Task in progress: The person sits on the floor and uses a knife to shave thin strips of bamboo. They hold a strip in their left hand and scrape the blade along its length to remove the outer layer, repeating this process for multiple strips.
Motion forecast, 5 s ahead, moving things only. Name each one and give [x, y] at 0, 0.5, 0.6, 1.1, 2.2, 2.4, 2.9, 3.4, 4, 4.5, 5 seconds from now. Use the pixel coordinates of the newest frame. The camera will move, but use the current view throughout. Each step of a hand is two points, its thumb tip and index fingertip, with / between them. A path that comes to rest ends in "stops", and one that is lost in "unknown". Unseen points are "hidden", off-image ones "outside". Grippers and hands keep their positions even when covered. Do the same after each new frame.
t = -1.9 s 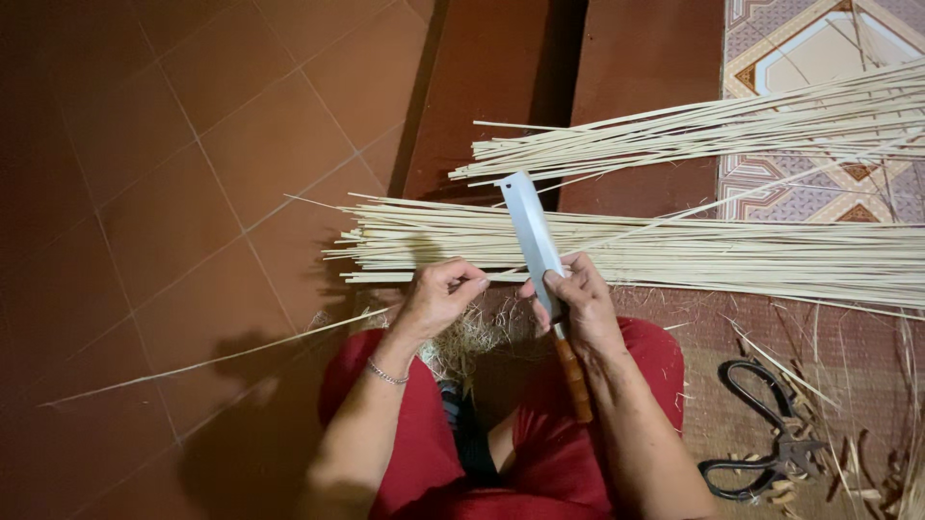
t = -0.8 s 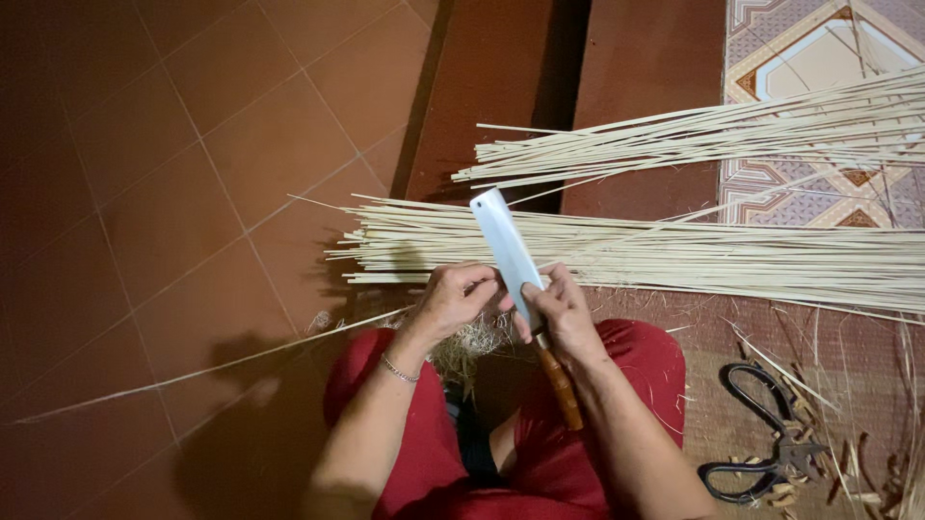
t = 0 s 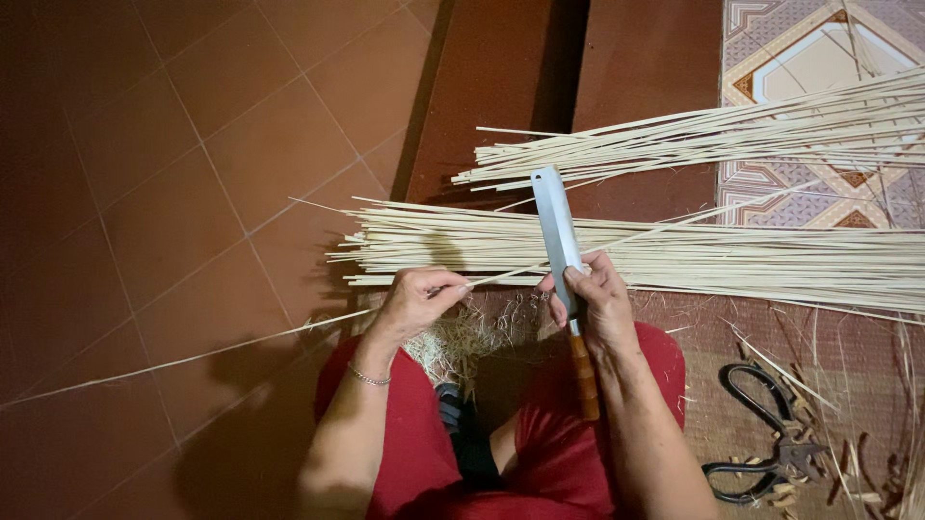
knife with wooden handle: [568, 292] [581, 285] [567, 289] [534, 300] [604, 281] [609, 279] [627, 276] [511, 316] [540, 299] [576, 287] [594, 282]
long thin bamboo strip: [393, 305] [372, 302] [373, 309] [370, 318] [305, 326] [294, 327] [283, 345] [384, 319] [367, 324] [365, 318] [367, 312]
left hand: [466, 289]/[469, 283] [441, 294]/[444, 290] [458, 292]/[461, 289] [484, 286]/[487, 282] [427, 300]/[432, 296] [419, 301]/[426, 298] [424, 279]/[428, 271] [477, 280]/[485, 268] [473, 282]/[475, 281] [457, 291]/[458, 289] [433, 292]/[433, 291]
right hand: [571, 267]/[575, 262] [583, 260]/[586, 256] [567, 266]/[572, 261] [536, 278]/[538, 271] [606, 258]/[609, 253] [615, 254]/[619, 252] [636, 249]/[630, 243] [507, 293]/[503, 275] [539, 274]/[528, 256] [573, 261]/[563, 245] [594, 255]/[582, 242]

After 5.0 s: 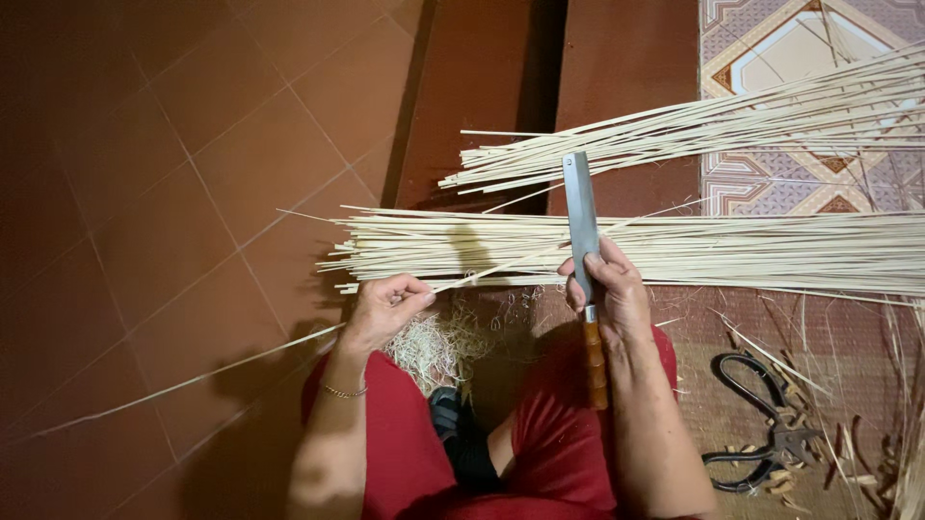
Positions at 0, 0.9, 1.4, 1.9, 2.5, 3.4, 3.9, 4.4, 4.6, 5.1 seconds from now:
knife with wooden handle: [588, 280] [534, 308] [514, 312] [536, 299] [560, 289] [622, 272] [507, 314] [501, 317] [535, 299] [508, 314]
long thin bamboo strip: [364, 318] [321, 344] [360, 330] [347, 332] [321, 332] [247, 354] [355, 328] [381, 318] [421, 297] [443, 295]
left hand: [429, 296]/[430, 295] [453, 280]/[456, 281] [468, 287]/[470, 287] [461, 289]/[463, 288] [435, 294]/[439, 291] [402, 297]/[404, 295] [450, 280]/[460, 275] [459, 288]/[462, 283] [444, 292]/[446, 289] [466, 287]/[466, 287]
right hand: [587, 254]/[575, 242] [531, 285]/[523, 253] [511, 292]/[505, 277] [532, 279]/[526, 262] [559, 267]/[561, 251] [624, 244]/[625, 237] [504, 297]/[501, 254] [497, 299]/[491, 276] [531, 276]/[532, 255] [501, 296]/[501, 281]

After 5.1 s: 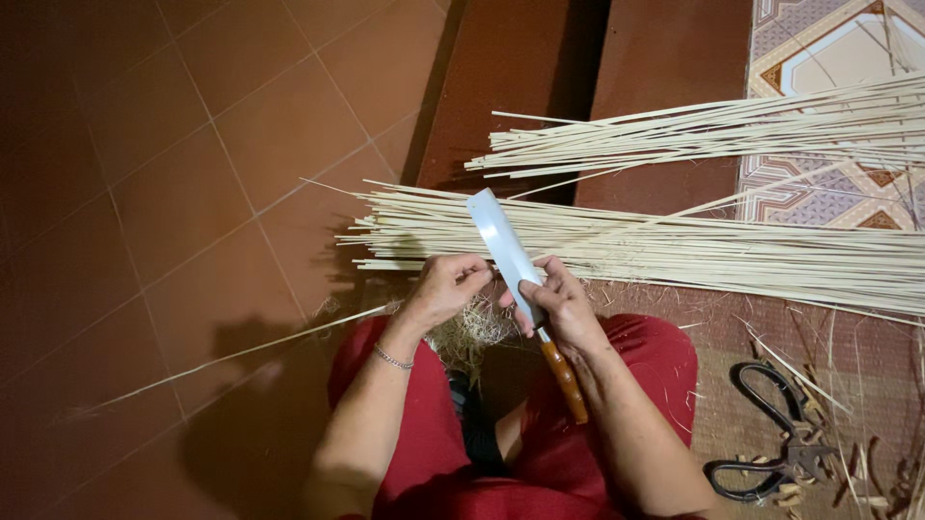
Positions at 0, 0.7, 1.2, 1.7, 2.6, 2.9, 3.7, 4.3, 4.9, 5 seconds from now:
knife with wooden handle: [530, 303] [571, 283] [535, 300] [574, 283] [579, 282] [534, 298] [603, 277] [654, 286] [717, 325] [714, 326]
long thin bamboo strip: [465, 280] [434, 283] [446, 283] [394, 293] [367, 310] [406, 297] [313, 323] [291, 256] outside outside
left hand: [488, 274]/[488, 274] [469, 275]/[472, 273] [482, 275]/[486, 271] [469, 273]/[468, 267] [467, 279]/[471, 277] [488, 273]/[492, 268] [463, 280]/[467, 278] [438, 240]/[445, 237] outside outside
right hand: [524, 285]/[525, 270] [569, 259]/[573, 248] [528, 279]/[527, 266] [571, 258]/[574, 245] [579, 257]/[583, 242] [530, 278]/[532, 263] [599, 251]/[603, 243] [659, 245]/[648, 238] [704, 295]/[715, 278] [709, 298]/[731, 280]

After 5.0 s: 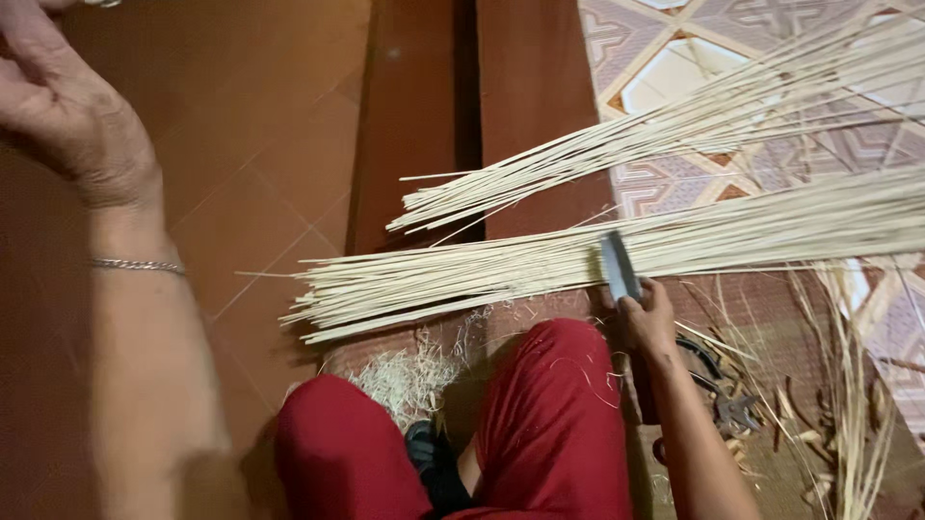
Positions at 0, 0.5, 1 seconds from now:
long thin bamboo strip: [231, 73] [504, 110] [624, 168]
left hand: [23, 14]/[72, 13] [353, 176]/[367, 184] [479, 216]/[482, 214]
right hand: [625, 299]/[640, 279] [590, 295]/[598, 276] [561, 296]/[559, 285]

